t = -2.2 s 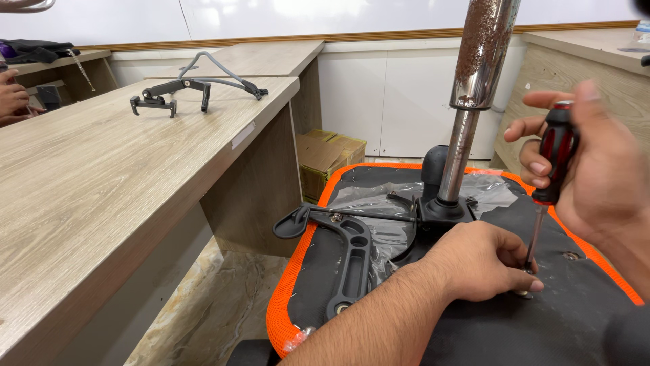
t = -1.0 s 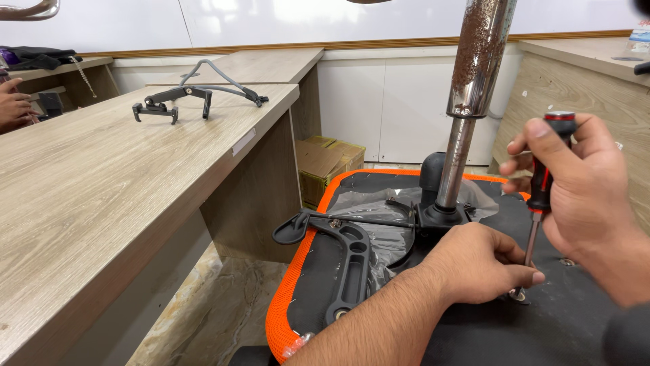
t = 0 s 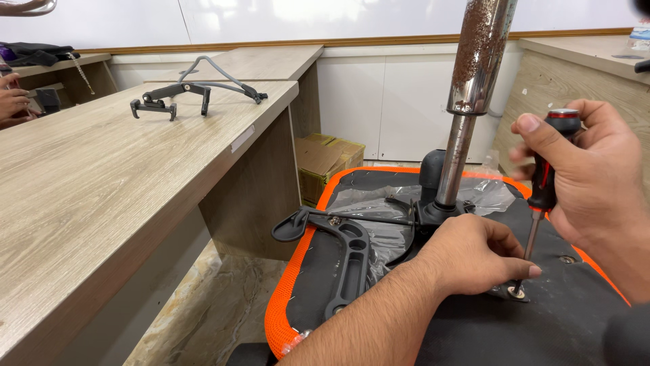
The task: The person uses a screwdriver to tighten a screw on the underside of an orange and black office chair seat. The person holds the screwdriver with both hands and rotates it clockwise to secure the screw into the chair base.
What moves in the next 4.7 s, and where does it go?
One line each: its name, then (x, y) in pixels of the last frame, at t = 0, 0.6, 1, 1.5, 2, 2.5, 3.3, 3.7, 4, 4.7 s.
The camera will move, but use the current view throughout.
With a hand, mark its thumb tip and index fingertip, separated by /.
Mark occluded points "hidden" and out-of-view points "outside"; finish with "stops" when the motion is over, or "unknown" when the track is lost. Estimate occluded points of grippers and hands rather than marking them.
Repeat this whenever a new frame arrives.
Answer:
right hand: (535, 119)/(543, 116) (585, 106)/(533, 113) (566, 110)/(539, 114) (581, 122)/(557, 130) (574, 132)/(569, 134) (608, 134)/(558, 141) (611, 136)/(547, 156) (603, 139)/(558, 151) (592, 144)/(555, 155) (560, 150)/(538, 164)

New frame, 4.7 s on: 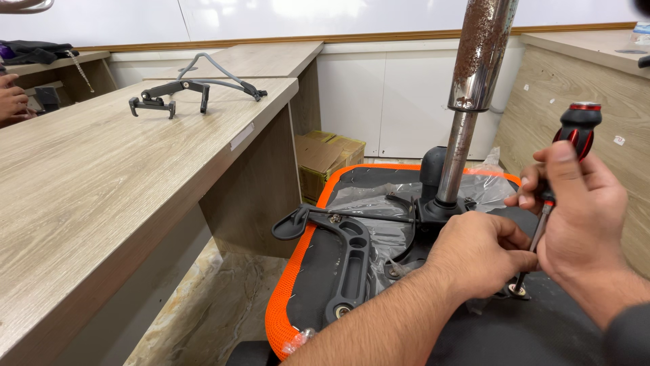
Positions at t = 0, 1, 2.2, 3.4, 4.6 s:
red and black screwdriver: (552, 188) (556, 187) (554, 189) (563, 181) (581, 180)
dark metal screw: (519, 283) (520, 282) (517, 283) (514, 268) (521, 264)
left hand: (538, 266)/(522, 253) (542, 271)/(522, 258) (536, 272)/(515, 260) (517, 288)/(513, 262) (528, 282)/(517, 258)
right hand: (562, 147)/(539, 161) (540, 164)/(536, 179) (591, 156)/(546, 160) (546, 166)/(531, 161) (579, 155)/(560, 153)

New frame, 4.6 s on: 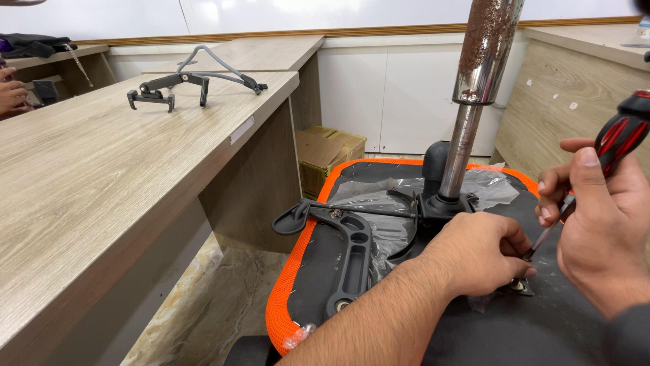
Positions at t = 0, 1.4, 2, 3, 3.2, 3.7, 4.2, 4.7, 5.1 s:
red and black screwdriver: (589, 175) (591, 181) (590, 182) (584, 184) stops
dark metal screw: (525, 260) (520, 256) (521, 263) (529, 274) (529, 272) (532, 274) (526, 269) stops
left hand: (532, 278)/(521, 254) (524, 288)/(523, 265) (525, 299)/(522, 270) (531, 307)/(525, 272) (528, 305)/(524, 270) (529, 298)/(531, 268) (531, 299)/(524, 270) (528, 301)/(523, 268) (525, 299)/(524, 267)
right hand: (588, 150)/(568, 147) (603, 152)/(573, 160) (601, 152)/(572, 157) (589, 155)/(559, 161) (587, 156)/(558, 161) (577, 155)/(561, 160) (565, 155)/(553, 163) (568, 155)/(554, 160) (582, 151)/(559, 159)

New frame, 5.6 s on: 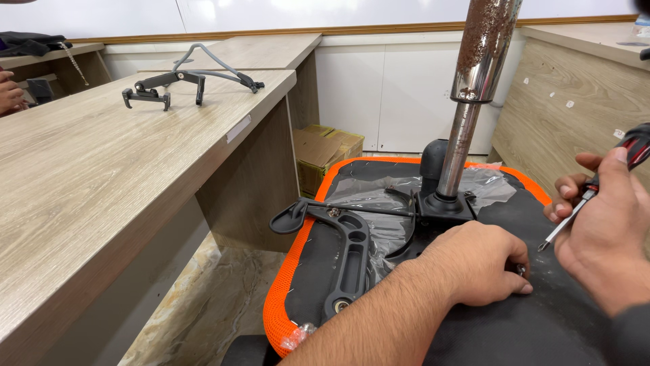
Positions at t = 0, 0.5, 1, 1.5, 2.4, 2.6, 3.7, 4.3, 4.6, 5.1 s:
red and black screwdriver: (598, 184) (551, 203) (532, 208) (542, 207) (541, 201) (536, 201) (531, 212) (532, 213) (532, 215) (553, 213)
dark metal screw: (518, 268) (476, 181) (487, 185) (492, 185) (500, 188) (510, 174) hidden (496, 223) (487, 225) (510, 258)
left hand: (526, 297)/(517, 280) (499, 185)/(489, 188) (491, 181)/(486, 189) (479, 177)/(483, 188) (491, 194)/(487, 196) (493, 185)/(493, 188) (489, 197)/(479, 205) (495, 199)/(487, 204) (494, 203)/(483, 207) (521, 240)/(504, 239)
right hand: (625, 152)/(586, 161) (532, 169)/(530, 181) (509, 184)/(500, 191) (516, 183)/(514, 195) (519, 175)/(515, 187) (508, 180)/(504, 190) (503, 193)/(495, 202) (507, 192)/(499, 200) (507, 194)/(496, 202) (554, 169)/(520, 181)

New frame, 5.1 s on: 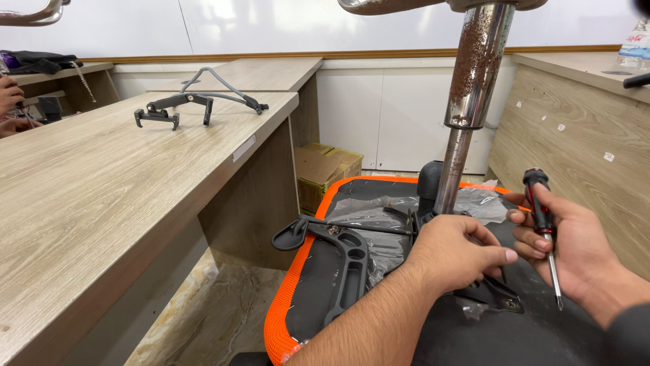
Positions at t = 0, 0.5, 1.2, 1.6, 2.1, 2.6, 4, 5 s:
red and black screwdriver: (545, 232) (544, 232) (544, 229) (546, 228) (550, 216) (555, 200) (519, 202) (529, 201)
dark metal screw: (504, 274) (512, 296) (513, 296) (511, 300) (515, 298) (517, 283) (517, 296) (519, 297)
left hand: (514, 258)/(498, 257) (526, 286)/(506, 279) (525, 291)/(509, 281) (522, 296)/(508, 284) (522, 291)/(511, 281) (526, 295)/(511, 281) (526, 290)/(510, 283) (526, 287)/(516, 282)
right hand: (544, 190)/(513, 200) (546, 188)/(514, 203) (572, 182)/(515, 197) (584, 180)/(518, 198) (586, 175)/(549, 176) (584, 170)/(558, 164) (526, 164)/(512, 168) (525, 139)/(521, 137)

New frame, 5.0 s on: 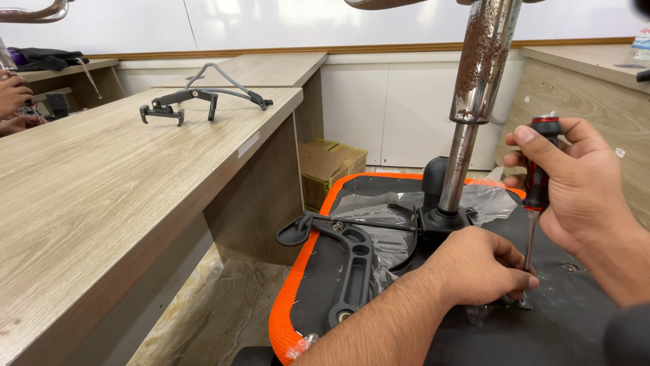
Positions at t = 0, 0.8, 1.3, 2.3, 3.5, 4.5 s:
right hand: (533, 135)/(529, 132) (540, 137)/(530, 138) (537, 121)/(528, 130) (555, 116)/(537, 129) (545, 121)/(536, 132) (559, 116)/(532, 127)

